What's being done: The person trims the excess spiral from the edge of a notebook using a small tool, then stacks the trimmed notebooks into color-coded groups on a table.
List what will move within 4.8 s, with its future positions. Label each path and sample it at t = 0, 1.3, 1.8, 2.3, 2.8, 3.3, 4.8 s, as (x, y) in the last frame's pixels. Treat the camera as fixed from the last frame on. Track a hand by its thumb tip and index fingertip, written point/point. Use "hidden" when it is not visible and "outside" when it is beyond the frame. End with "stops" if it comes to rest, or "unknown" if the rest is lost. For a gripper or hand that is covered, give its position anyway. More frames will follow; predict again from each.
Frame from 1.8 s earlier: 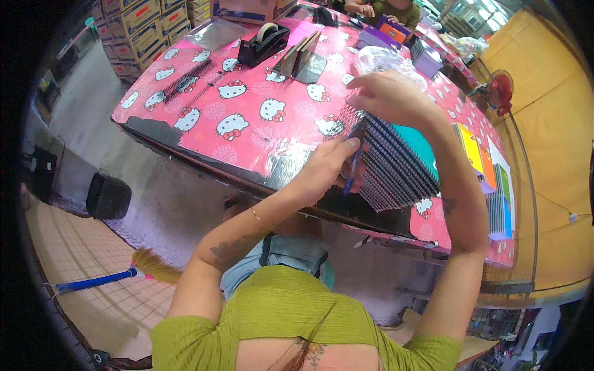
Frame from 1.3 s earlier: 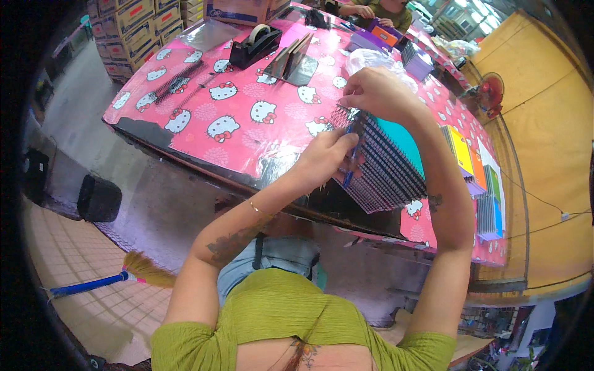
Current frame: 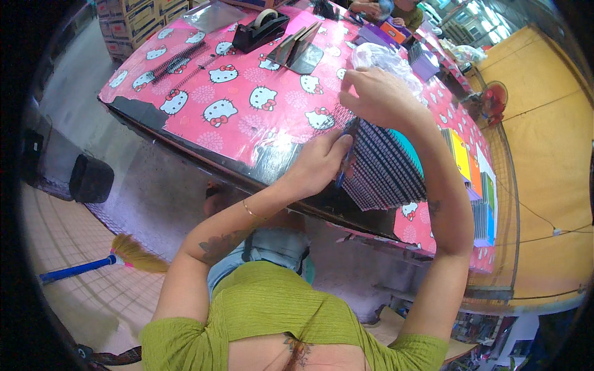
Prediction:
blue-handled cutting pliers: (348, 146) (340, 156) (339, 154) (334, 152) (337, 154) (334, 157) (331, 156)
left hand: (348, 137)/(348, 147) (340, 145)/(342, 154) (340, 154)/(340, 156) (341, 137)/(341, 149) (340, 142)/(340, 159) (337, 143)/(336, 162) (335, 147)/(336, 164)
right hand: (342, 96)/(349, 89) (340, 101)/(352, 98) (332, 102)/(344, 96) (335, 113)/(343, 105) (334, 116)/(343, 110) (335, 113)/(341, 111) (331, 116)/(334, 114)

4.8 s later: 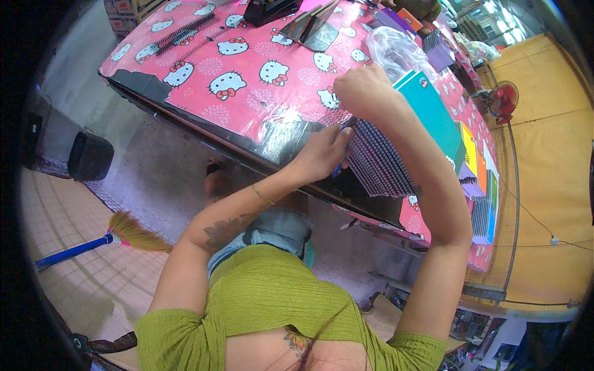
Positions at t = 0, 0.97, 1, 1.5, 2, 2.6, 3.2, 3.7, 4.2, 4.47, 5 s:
blue-handled cutting pliers: (345, 137) (339, 140) (338, 140) (336, 140) (336, 140) (331, 140) (327, 146) (327, 149) (327, 147) stops
left hand: (350, 128)/(349, 146) (342, 136)/(341, 148) (342, 135)/(341, 148) (341, 134)/(338, 148) (340, 136)/(337, 150) (336, 137)/(331, 152) (333, 142)/(330, 156) (333, 145)/(331, 159) (334, 144)/(331, 158) (332, 139)/(332, 154) (331, 137)/(334, 153)
right hand: (347, 96)/(350, 94) (338, 103)/(339, 101) (339, 104)/(339, 102) (338, 105)/(340, 104) (335, 106)/(339, 106) (333, 110)/(332, 108) (331, 111)/(330, 109) (326, 111)/(326, 110) stops

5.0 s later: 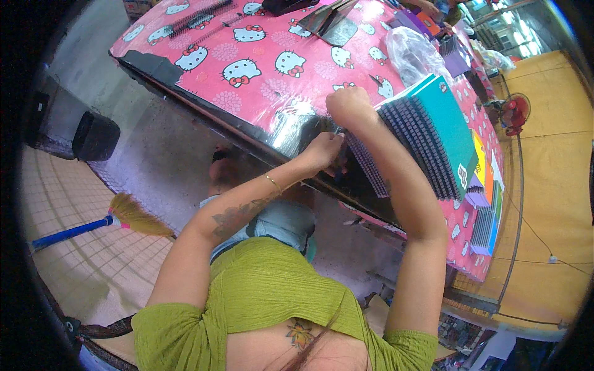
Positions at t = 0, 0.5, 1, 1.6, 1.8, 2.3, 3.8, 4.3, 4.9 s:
blue-handled cutting pliers: (337, 140) (335, 142) (335, 141) (335, 142) (335, 143) (336, 112) (371, 129) (367, 131) (363, 131)
bunch of black spiral offcuts: hidden hidden hidden hidden hidden (499, 134) (434, 133) stops
left hand: (343, 133)/(345, 150) (343, 138)/(343, 156) (340, 140)/(342, 158) (337, 137)/(343, 155) (339, 134)/(343, 152) (330, 116)/(339, 109) (366, 120)/(374, 127) (363, 126)/(368, 117) (364, 133)/(368, 116)
right hand: (338, 108)/(339, 107) (335, 111)/(336, 110) (334, 112)/(334, 112) (331, 115)/(332, 114) (331, 115)/(331, 114) (469, 113)/(484, 98) (420, 120)/(429, 115) (421, 120)/(430, 116) unknown

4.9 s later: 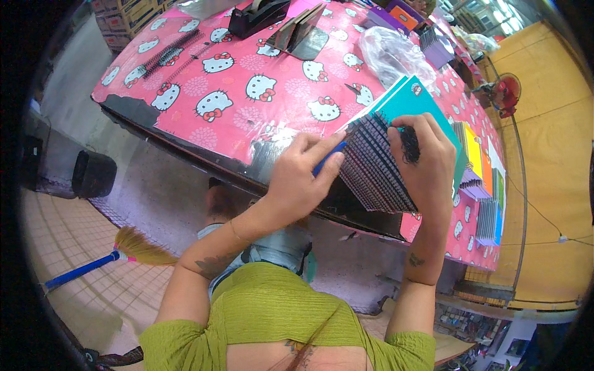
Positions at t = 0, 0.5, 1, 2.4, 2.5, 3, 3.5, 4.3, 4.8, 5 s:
blue-handled cutting pliers: (334, 153) (334, 154) (327, 153) (293, 145) (272, 129) (285, 132) (325, 160) (323, 162) (322, 163) (318, 161)
left hand: (335, 155)/(339, 136) (326, 149)/(336, 142) (324, 155)/(331, 138) (306, 144)/(304, 132) (301, 144)/(298, 126) (284, 145)/(289, 133) (322, 154)/(330, 161) (316, 153)/(327, 163) (317, 160)/(327, 161) (321, 159)/(318, 142)

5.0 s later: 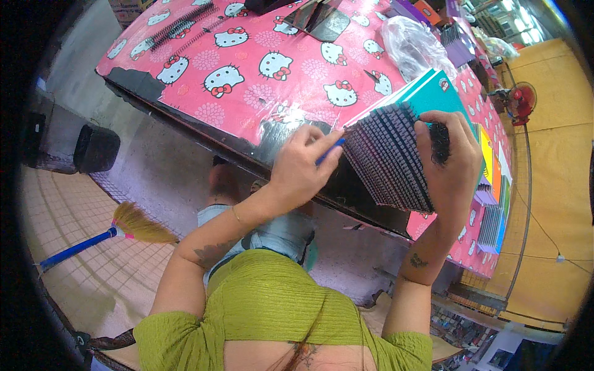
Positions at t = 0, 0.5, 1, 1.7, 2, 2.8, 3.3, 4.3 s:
blue-handled cutting pliers: (333, 147) (334, 142) (319, 154) (332, 151) (331, 152) (326, 152) (325, 158) (324, 153)
bunch of black spiral offcuts: (439, 144) (434, 140) (425, 143) (440, 145) stops
left hand: (336, 146)/(334, 127) (330, 154)/(337, 134) (314, 148)/(322, 146) (327, 147)/(334, 159) (332, 152)/(333, 136) (320, 143)/(328, 156) stops

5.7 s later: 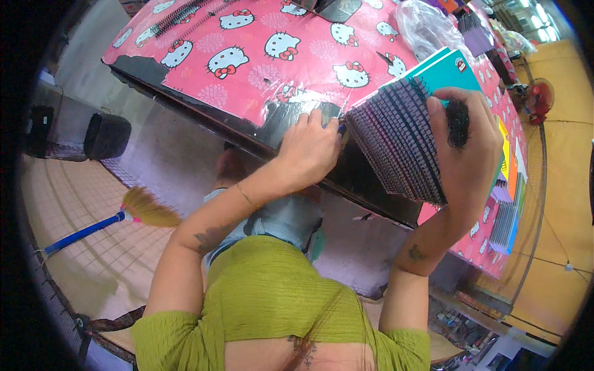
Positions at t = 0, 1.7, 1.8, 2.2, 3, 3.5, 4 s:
blue-handled cutting pliers: (341, 130) (332, 127) (329, 125) (290, 106) (336, 132) (308, 83) (276, 34)
stack of teal spiral notebooks: (415, 128) (415, 128) (415, 128) (415, 128) (414, 129) (427, 137) (425, 110)
bunch of black spiral offcuts: (457, 123) (554, 224) (562, 215) (464, 105) hidden hidden hidden
left hand: (337, 133)/(331, 124) (322, 139)/(322, 121) (319, 142)/(322, 121) (292, 120)/(294, 99) (347, 135)/(350, 130) (398, 83)/(397, 91) (285, 33)/(289, 35)
right hand: (435, 99)/(449, 98) (555, 173)/(556, 166) (561, 174)/(560, 166) (477, 93)/(472, 98) (435, 144)/(426, 140) (410, 203)/(401, 191) (364, 166)/(362, 147)

